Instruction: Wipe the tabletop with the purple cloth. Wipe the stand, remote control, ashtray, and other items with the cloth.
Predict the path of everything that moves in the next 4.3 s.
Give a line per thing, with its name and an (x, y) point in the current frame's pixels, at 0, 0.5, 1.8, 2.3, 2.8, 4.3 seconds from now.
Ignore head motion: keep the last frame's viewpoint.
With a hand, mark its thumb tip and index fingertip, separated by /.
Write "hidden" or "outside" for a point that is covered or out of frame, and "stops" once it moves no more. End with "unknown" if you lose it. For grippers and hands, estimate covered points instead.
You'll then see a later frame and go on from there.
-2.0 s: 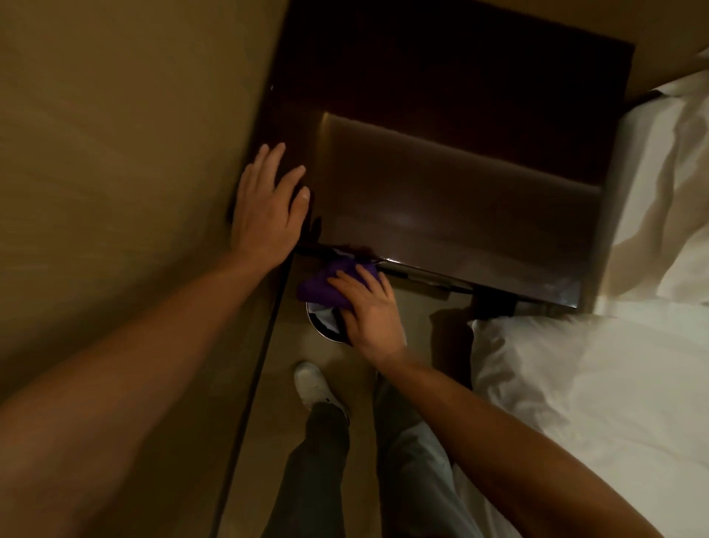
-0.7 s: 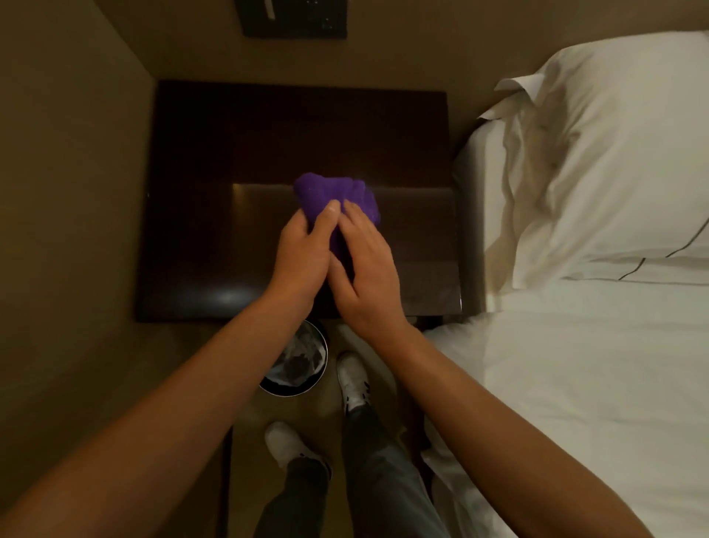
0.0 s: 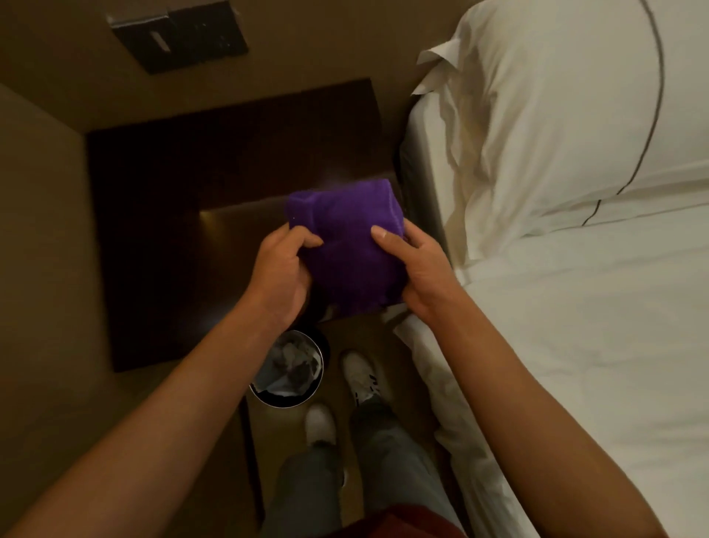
purple cloth: (348, 242) (353, 324) outside outside outside outside
left hand: (324, 242)/(328, 224) (341, 281)/(353, 269) outside outside outside outside
right hand: (367, 231)/(369, 216) (362, 308)/(364, 282) outside outside outside outside

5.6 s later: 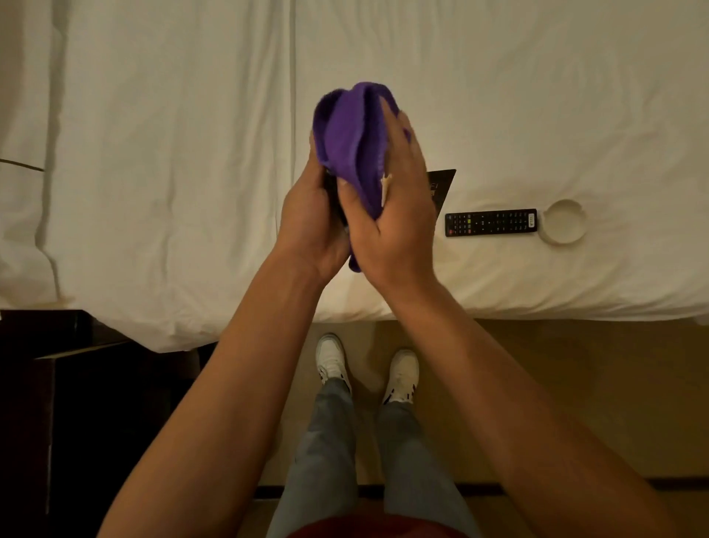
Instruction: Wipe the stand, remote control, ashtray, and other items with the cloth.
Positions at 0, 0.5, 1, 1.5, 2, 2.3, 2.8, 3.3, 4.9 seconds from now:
purple cloth: (357, 144) (411, 218) (341, 212) (439, 252) (472, 252) (484, 249) (579, 201) (497, 167) (545, 167)
small acrylic stand with black card: (333, 197) (320, 188) (322, 204) (324, 215) (355, 231) (357, 226) (415, 237) stops
black WiFi QR code sign: (440, 186) (440, 186) (440, 186) (440, 186) (440, 186) (440, 186) (467, 189) (468, 134) (486, 216)
left hand: (334, 153)/(362, 151) (300, 125)/(339, 140) (303, 162)/(323, 185) (322, 211)/(320, 195) (346, 233)/(359, 221) (363, 239)/(362, 200) (453, 152)/(459, 168) (456, 115)/(515, 140) (511, 145)/(545, 168)
right hand: (349, 177)/(383, 126) (410, 216)/(412, 231) (337, 258)/(355, 212) (446, 243)/(451, 245) (482, 247)/(490, 245) (497, 244)/(503, 242) (593, 195)/(602, 193) (471, 197)/(515, 160) (514, 193)/(553, 144)

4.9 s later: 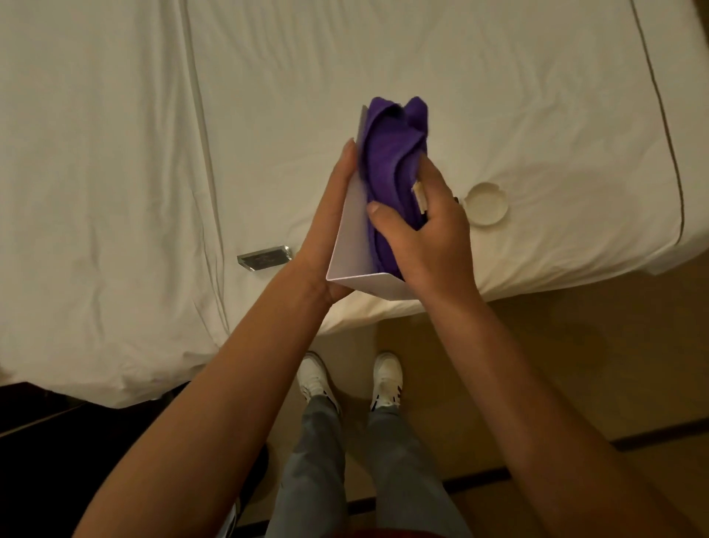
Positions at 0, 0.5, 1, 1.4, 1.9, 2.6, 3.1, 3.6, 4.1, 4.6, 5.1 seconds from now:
purple cloth: (393, 166) (352, 251) (434, 237) (376, 269) (416, 264) (424, 246) (392, 260) (400, 247) (453, 213) (476, 190) (536, 162)
black WiFi QR code sign: (357, 222) (335, 215) (315, 208) (322, 216) (332, 178) (329, 204) (323, 217) stops
right hand: (372, 196)/(394, 143) (370, 266)/(347, 252) (446, 222)/(445, 227) (386, 235)/(391, 230) (376, 200)/(393, 173) (395, 212)/(402, 199) (354, 218)/(356, 188) (372, 211)/(390, 183) (458, 169)/(451, 174) (465, 177)/(468, 168) (530, 157)/(541, 147)

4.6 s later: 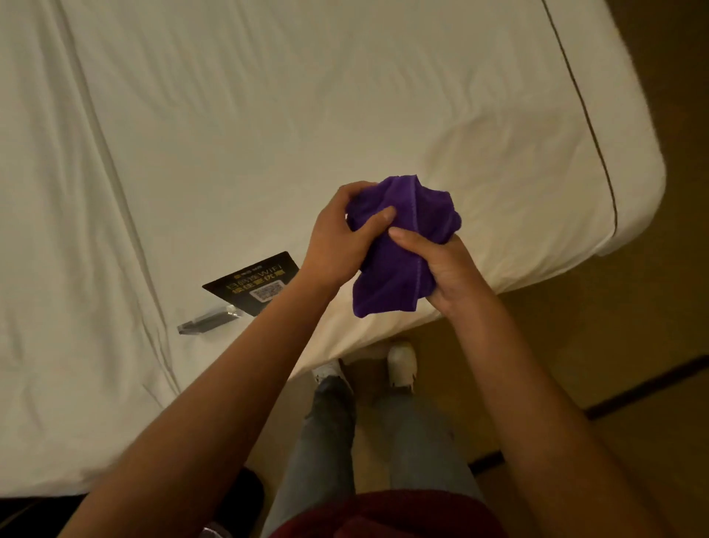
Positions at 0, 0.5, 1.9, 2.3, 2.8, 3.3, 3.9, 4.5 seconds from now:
purple cloth: (402, 242) (462, 194) (396, 239) (418, 83) (339, 182) (392, 271) (484, 216) (503, 210)
black remote control: (357, 263) (377, 243) (352, 133) (369, 193) (395, 241) (331, 179) (376, 233) (383, 248)
left hand: (387, 204)/(373, 185) (379, 268)/(370, 235) (328, 136)/(353, 146) (331, 147)/(366, 158) (337, 177)/(356, 178) (282, 159)/(311, 148) (379, 249)/(370, 211) (392, 253)/(388, 223)
right hand: (388, 234)/(394, 215) (455, 192)/(466, 177) (417, 258)/(398, 224) (436, 80)/(430, 47) (366, 212)/(354, 170) (416, 283)/(399, 253) (489, 223)/(502, 223) (508, 214)/(519, 213)

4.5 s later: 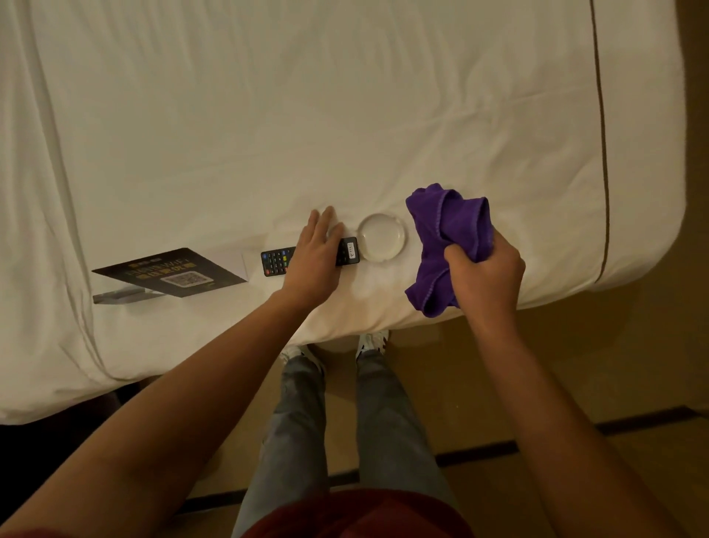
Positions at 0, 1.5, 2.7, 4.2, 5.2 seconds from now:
purple cloth: (445, 242) (437, 118) (321, 165) (317, 159) (372, 164)
black remote control: (310, 256) (282, 265) stops
round white ashtray: (381, 237) (372, 175) (303, 218) (166, 153) (322, 219)
left hand: (336, 258)/(338, 224) (353, 143)/(388, 149) (250, 95)/(318, 113) (206, 108)/(239, 102) (327, 155)/(359, 153)
right hand: (453, 247)/(459, 251) (430, 154)/(442, 113) (330, 206)/(330, 172) (304, 146)/(293, 134) (357, 181)/(369, 173)

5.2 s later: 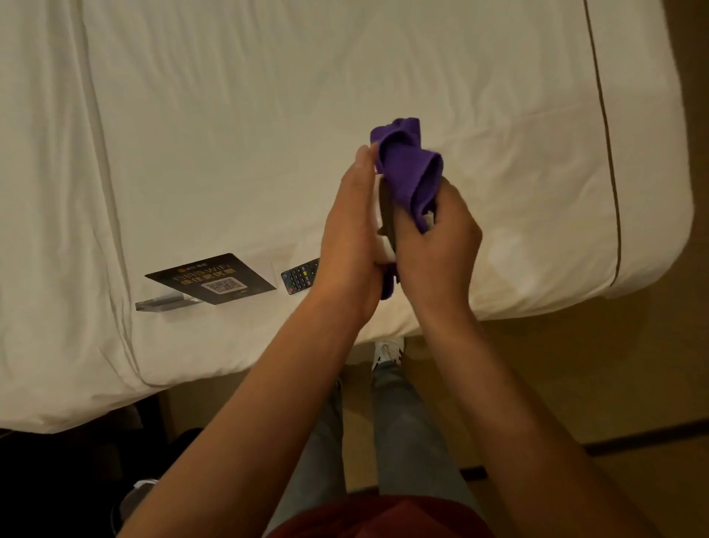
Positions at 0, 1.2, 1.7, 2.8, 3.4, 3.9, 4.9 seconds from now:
purple cloth: (408, 172) (498, 256) (487, 242) (341, 219) outside outside outside
black remote control: (302, 276) (302, 276) (327, 264) (318, 267) (318, 267) (318, 267) hidden
round white ashtray: (383, 211) (420, 234) (416, 236) hidden hidden hidden hidden
left hand: (371, 165)/(395, 163) (391, 228)/(402, 213) (358, 264)/(342, 235) (284, 209)/(296, 207) outside outside outside
right hand: (395, 187)/(404, 180) (509, 249)/(517, 254) (494, 234)/(498, 237) (354, 212)/(360, 218) outside outside outside

